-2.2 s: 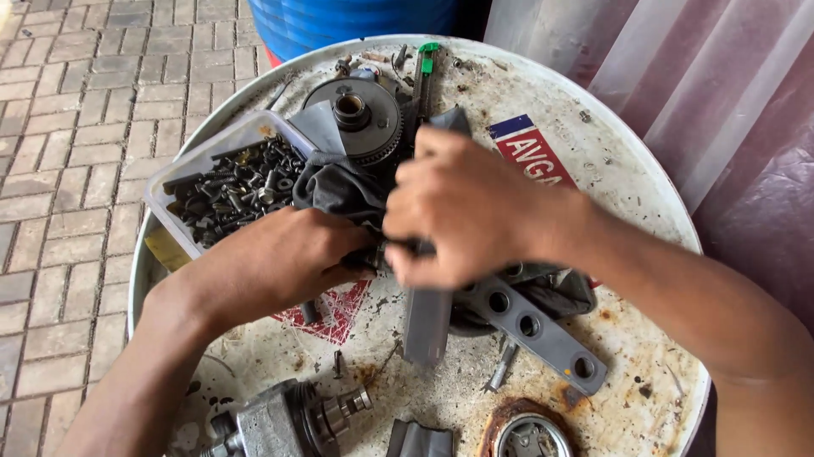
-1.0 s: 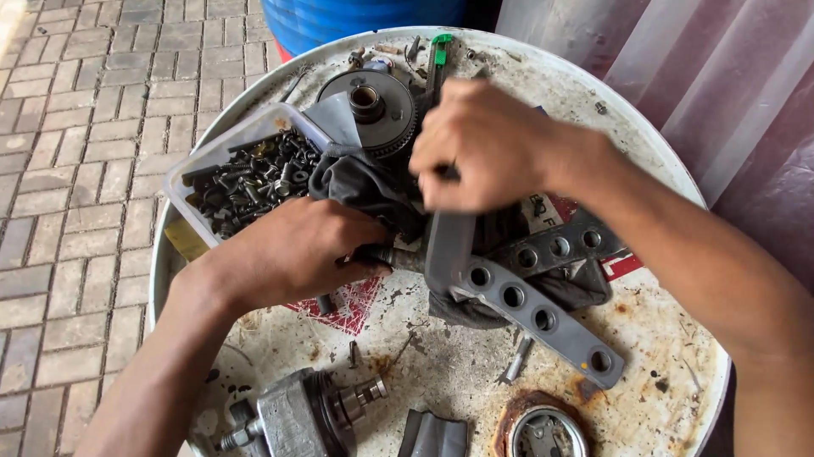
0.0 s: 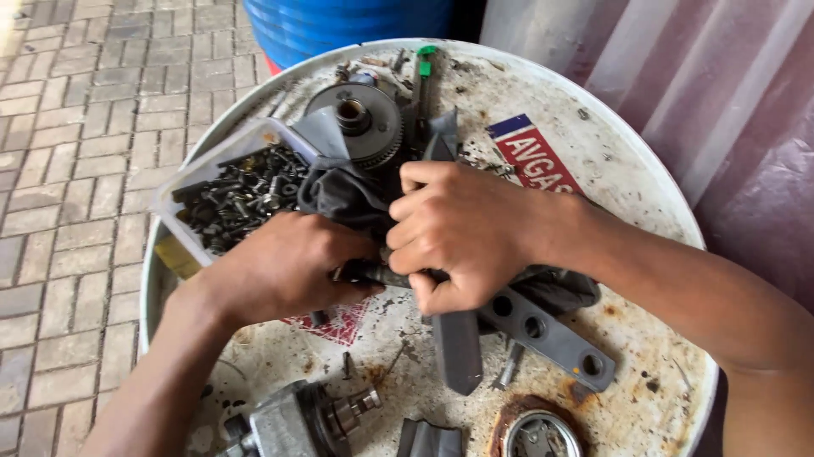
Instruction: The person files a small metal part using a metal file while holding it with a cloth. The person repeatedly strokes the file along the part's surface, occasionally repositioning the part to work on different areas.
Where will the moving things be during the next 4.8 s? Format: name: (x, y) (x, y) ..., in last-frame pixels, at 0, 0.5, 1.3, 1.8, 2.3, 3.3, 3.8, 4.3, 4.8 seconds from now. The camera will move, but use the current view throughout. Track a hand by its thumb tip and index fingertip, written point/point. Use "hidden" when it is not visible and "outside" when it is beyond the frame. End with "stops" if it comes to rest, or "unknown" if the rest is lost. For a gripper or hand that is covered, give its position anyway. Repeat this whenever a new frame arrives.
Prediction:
flat dark metal file: (449, 264) (442, 202) (442, 210) (448, 219) (444, 220) (465, 208) (444, 280) (442, 319) (445, 264)
grey metal footpeg with holes and shaft: (490, 301) (485, 297) (487, 303) (487, 317) (484, 320) (483, 307) (489, 312) (494, 319) (487, 309)
left hand: (368, 299)/(350, 283) (371, 301)/(362, 282) (372, 309)/(360, 282) (370, 319)/(363, 296) (379, 304)/(370, 277) (369, 274)/(386, 237) (374, 279)/(370, 255) (376, 283)/(378, 248) (374, 283)/(369, 255)
right hand: (418, 279)/(447, 269) (412, 201)/(447, 208) (421, 204)/(453, 210) (416, 228)/(445, 226) (421, 206)/(453, 219) (445, 190)/(480, 204) (415, 285)/(443, 288) (415, 315)/(446, 310) (413, 271)/(441, 273)

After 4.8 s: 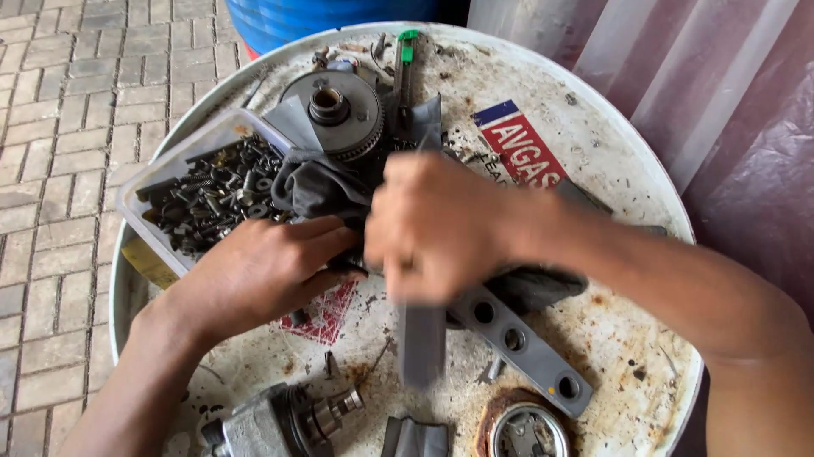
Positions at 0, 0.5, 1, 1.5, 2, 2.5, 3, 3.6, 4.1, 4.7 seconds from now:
flat dark metal file: (425, 260) (432, 202) (428, 210) (494, 99) (482, 111) (438, 218) (430, 203) (407, 295) (415, 248) (416, 279)
left hand: (354, 281)/(348, 252) (353, 283)/(359, 242) (353, 286)/(359, 246) (357, 291)/(360, 253) (354, 291)/(357, 250) (356, 291)/(359, 261) (356, 296)/(357, 264) (348, 294)/(333, 278) (347, 289)/(346, 273) (347, 295)/(347, 268)
right hand: (391, 269)/(422, 270) (402, 195)/(447, 203) (405, 199)/(442, 217) (473, 84)/(514, 97) (467, 98)/(497, 109) (409, 225)/(438, 233) (414, 189)/(440, 196) (381, 294)/(404, 290) (397, 243)/(421, 248) (382, 282)/(418, 280)

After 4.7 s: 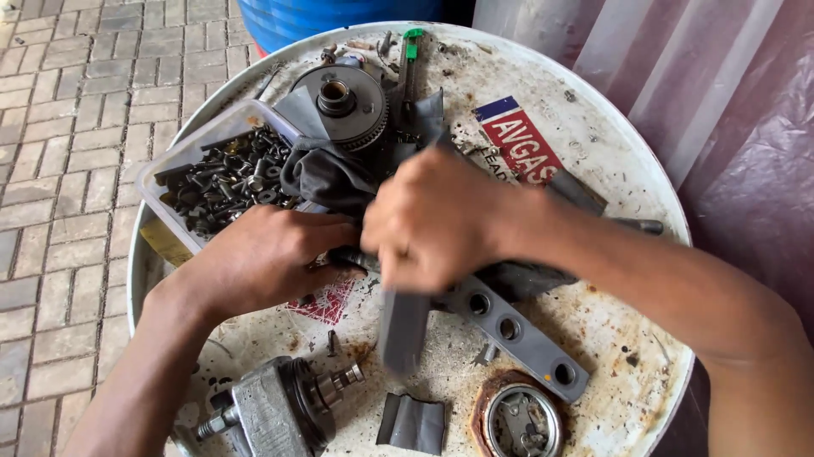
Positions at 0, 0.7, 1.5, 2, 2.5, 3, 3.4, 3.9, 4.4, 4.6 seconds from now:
flat dark metal file: (417, 258) (456, 176) (422, 240) (432, 200) (434, 214) (420, 266) (418, 269) (419, 308) (426, 309) (433, 214)
grey metal footpeg with holes and shaft: (466, 296) (462, 286) (467, 289) (463, 293) (462, 293) (466, 305) (468, 305) (477, 308) (474, 308) (466, 301)
left hand: (352, 276)/(353, 250) (360, 272)/(363, 238) (357, 273)/(351, 251) (356, 279)/(353, 258) (354, 283)/(355, 262) (341, 287)/(338, 268) (347, 288)/(338, 268) (345, 278)/(335, 270) (351, 286)/(360, 257) (358, 287)/(341, 267)
right hand: (385, 260)/(419, 260) (436, 163)/(470, 179) (398, 251)/(420, 248) (416, 189)/(446, 200) (415, 204)/(442, 220) (394, 273)/(421, 270) (393, 268)/(423, 268) (390, 317)/(407, 301) (400, 299)/(430, 295) (420, 200)/(447, 214)

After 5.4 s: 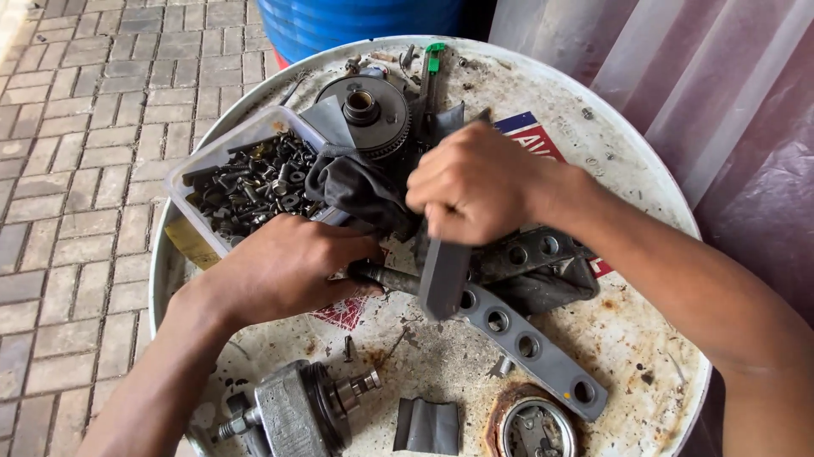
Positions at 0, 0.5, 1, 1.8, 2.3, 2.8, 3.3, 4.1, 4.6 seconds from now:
flat dark metal file: (457, 216) (453, 223) (444, 272) (452, 238) (448, 309) (444, 283) (442, 256) (517, 151) (501, 203)
left hand: (376, 291)/(362, 271) (373, 295)/(365, 268) (371, 304)/(376, 270) (374, 297)/(376, 269) (363, 290)/(366, 273) (364, 298)/(365, 270) (373, 295)/(374, 268) (380, 301)/(382, 267) (395, 310)/(377, 278)
right hand: (443, 203)/(468, 215) (440, 210)/(464, 220) (423, 266)/(448, 272) (433, 229)/(460, 237) (420, 312)/(444, 306) (419, 293)/(437, 284) (418, 257)/(442, 254) (490, 145)/(532, 153) (484, 228)/(505, 220)

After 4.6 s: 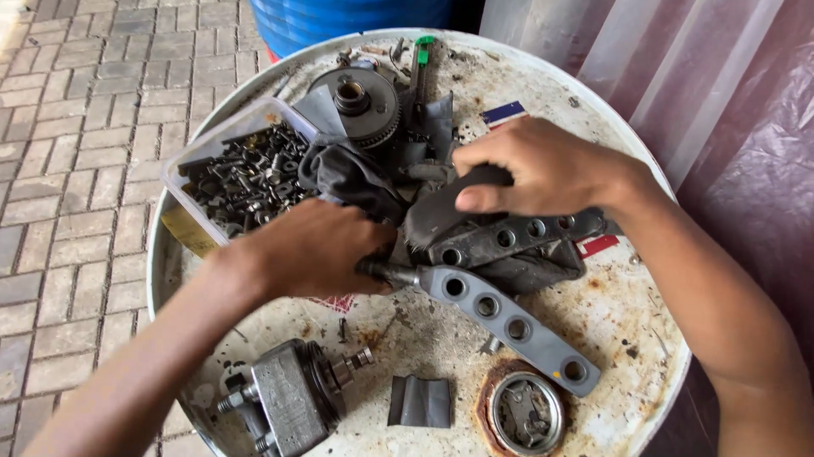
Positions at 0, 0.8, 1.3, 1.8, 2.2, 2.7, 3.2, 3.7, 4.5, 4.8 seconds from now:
flat dark metal file: (486, 184) (464, 227) (468, 228) (450, 272) (466, 219) (447, 273) (424, 261) (437, 241) (433, 259) (437, 263)
grey metal footpeg with holes and shaft: (471, 296) (475, 295) (472, 296) (492, 311) (470, 297) (481, 307) (488, 312) (486, 306) (489, 313) (494, 317)
left hand: (387, 292)/(370, 263) (392, 308)/(361, 280) (395, 310)/(368, 279) (391, 311)/(361, 275) (388, 316)/(366, 282) (390, 314)/(361, 277) (374, 289)/(357, 280) (394, 308)/(380, 269) (379, 298)/(366, 276) (379, 304)/(372, 272)
right hand: (469, 207)/(492, 202) (446, 259)/(477, 229) (447, 263)/(482, 233) (424, 316)/(462, 270) (423, 252)/(467, 217) (444, 315)/(407, 268) (431, 310)/(387, 290) (424, 342)/(400, 269) (432, 386)/(405, 293) (435, 389)/(410, 294)

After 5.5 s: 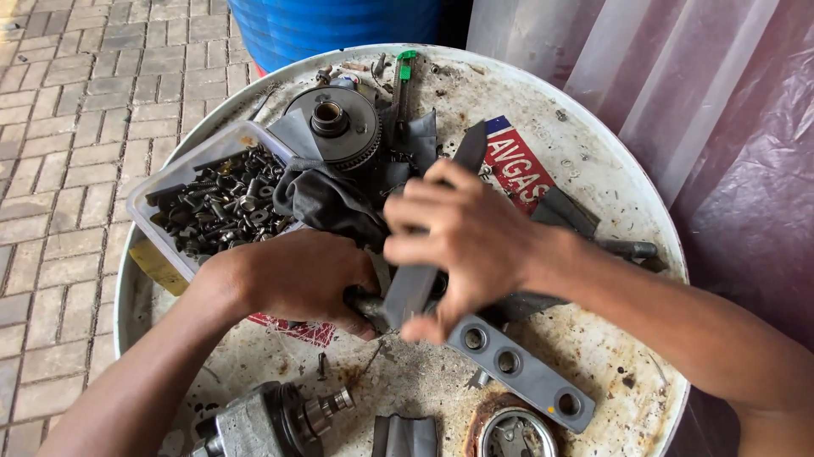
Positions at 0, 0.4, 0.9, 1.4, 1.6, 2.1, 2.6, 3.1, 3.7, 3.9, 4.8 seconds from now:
flat dark metal file: (435, 228) (439, 211) (412, 296) (427, 264) (428, 262) (441, 234) (447, 235) (451, 238) (446, 244) (442, 267) (446, 259)
grey metal footpeg with holes and shaft: (459, 329) (458, 329) (484, 353) (478, 339) (474, 329) (485, 312) (488, 315) (489, 316) (489, 318) (493, 323) (498, 327)
left hand: (372, 341)/(368, 314) (374, 345)/(356, 322) (357, 346)/(344, 319) (375, 342)/(361, 309) (380, 329)/(361, 304) (389, 255)/(357, 273) (403, 284)/(405, 255) (398, 289)/(386, 271) (403, 291)/(390, 273) (402, 288)/(372, 271) (396, 284)/(376, 269)
right hand: (417, 346)/(415, 262) (416, 334)/(416, 246) (399, 438)/(384, 332) (413, 391)/(396, 298) (416, 377)/(403, 287) (416, 340)/(412, 256) (436, 344)/(430, 269) (446, 350)/(438, 269) (437, 356)/(427, 281) (433, 395)/(425, 302) (452, 390)/(430, 299)

